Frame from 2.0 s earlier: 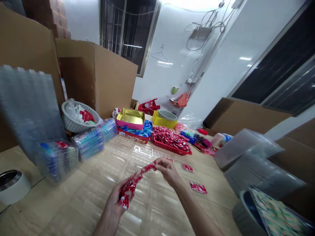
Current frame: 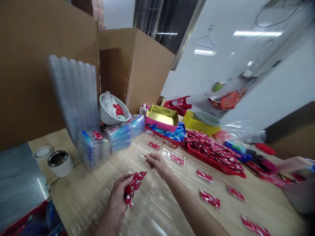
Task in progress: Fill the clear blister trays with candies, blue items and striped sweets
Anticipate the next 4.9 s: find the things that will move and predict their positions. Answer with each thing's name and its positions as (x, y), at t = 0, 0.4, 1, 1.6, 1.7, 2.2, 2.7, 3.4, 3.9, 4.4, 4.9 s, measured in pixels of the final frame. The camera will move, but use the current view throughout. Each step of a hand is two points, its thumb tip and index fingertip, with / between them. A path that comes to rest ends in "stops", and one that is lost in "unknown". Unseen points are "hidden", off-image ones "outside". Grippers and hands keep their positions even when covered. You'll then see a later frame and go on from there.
bunch of red candy packets: (133, 187) (132, 192) (130, 195) (144, 234) (144, 234) (142, 225) outside (118, 230) outside outside hidden
red candy packet: hidden (151, 179) (146, 158) stops
red candy packet: hidden hidden hidden (167, 200) (176, 189) (175, 178) (172, 181) stops
red candy packet: hidden hidden hidden hidden hidden hidden hidden hidden (141, 235) outside (120, 209)
left hand: (133, 177)/(133, 175) (133, 180)/(133, 178) (130, 183)/(132, 181) (147, 213)/(146, 210) (146, 214)/(146, 211) (138, 200)/(143, 206) (135, 208)/(138, 217) (117, 203)/(118, 208) (138, 234)/(137, 235) outside (81, 215)/(92, 220)
right hand: (146, 154)/(146, 159) (155, 173)/(154, 171) (150, 159)/(150, 160) (175, 202)/(173, 195) (183, 194)/(182, 189) (174, 181)/(172, 177) (152, 231)/outside (134, 213)/(131, 204) (143, 224)/(147, 227) outside (124, 214)/(125, 206)

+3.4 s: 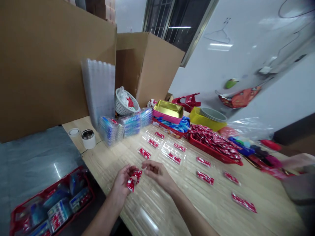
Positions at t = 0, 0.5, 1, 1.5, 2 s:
bunch of red candy packets: (133, 180) (144, 194) (131, 200) hidden hidden
red candy packet: hidden (150, 178) (145, 196) (135, 169) (133, 171)
red candy packet: hidden hidden hidden (116, 183) (130, 196)
left hand: (132, 166)/(134, 167) (149, 178)/(147, 182) (143, 186)/(139, 187) (110, 167)/(117, 170) (127, 200)/(127, 192)
right hand: (145, 170)/(143, 166) (152, 173)/(154, 178) (150, 198)/(150, 192) (138, 172)/(137, 169) (131, 196)/(133, 202)

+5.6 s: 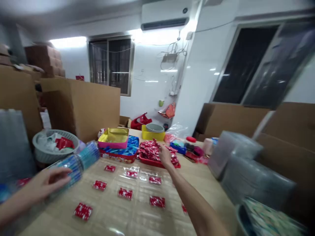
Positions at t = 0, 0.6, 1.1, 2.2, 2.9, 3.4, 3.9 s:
red candy packet: hidden hidden hidden (111, 217) (113, 225) (114, 231) (114, 231)
left hand: (72, 174)/(73, 171) outside outside (110, 223)/(110, 229) unknown

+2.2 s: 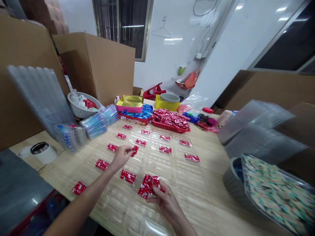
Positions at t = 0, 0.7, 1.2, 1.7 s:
bunch of red candy packets: (149, 186) (149, 189) (148, 191) (152, 199)
red candy packet: (134, 151) (135, 155) (136, 158) (136, 158)
red candy packet: hidden hidden (121, 182) (115, 211)
right hand: (152, 187)/(147, 181) (209, 163)/(197, 161) (144, 196)/(142, 188) (151, 201)/(148, 192)

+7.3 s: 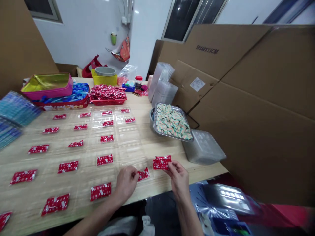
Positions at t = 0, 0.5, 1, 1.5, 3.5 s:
small bunch of red candy packets: (162, 163) (144, 156) (135, 148) hidden hidden
left hand: (135, 175)/(137, 179) (138, 162)/(138, 158) (130, 151)/(129, 148) (123, 150)/(124, 147) unknown
right hand: (169, 162)/(169, 163) (149, 153)/(149, 153) (139, 140)/(138, 141) (138, 129)/(138, 130) unknown

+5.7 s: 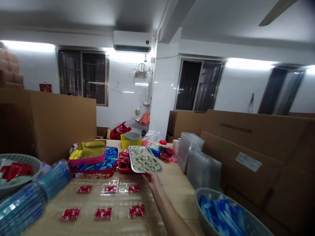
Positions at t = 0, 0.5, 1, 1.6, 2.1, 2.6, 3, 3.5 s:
bunch of blue pen-shaped items: hidden hidden hidden (240, 235) (247, 221) outside outside outside
right hand: (145, 171)/(147, 166) (142, 166)/(140, 167) (207, 215)/(206, 218) (226, 230)/(224, 224) (232, 217)/(235, 219) outside outside outside

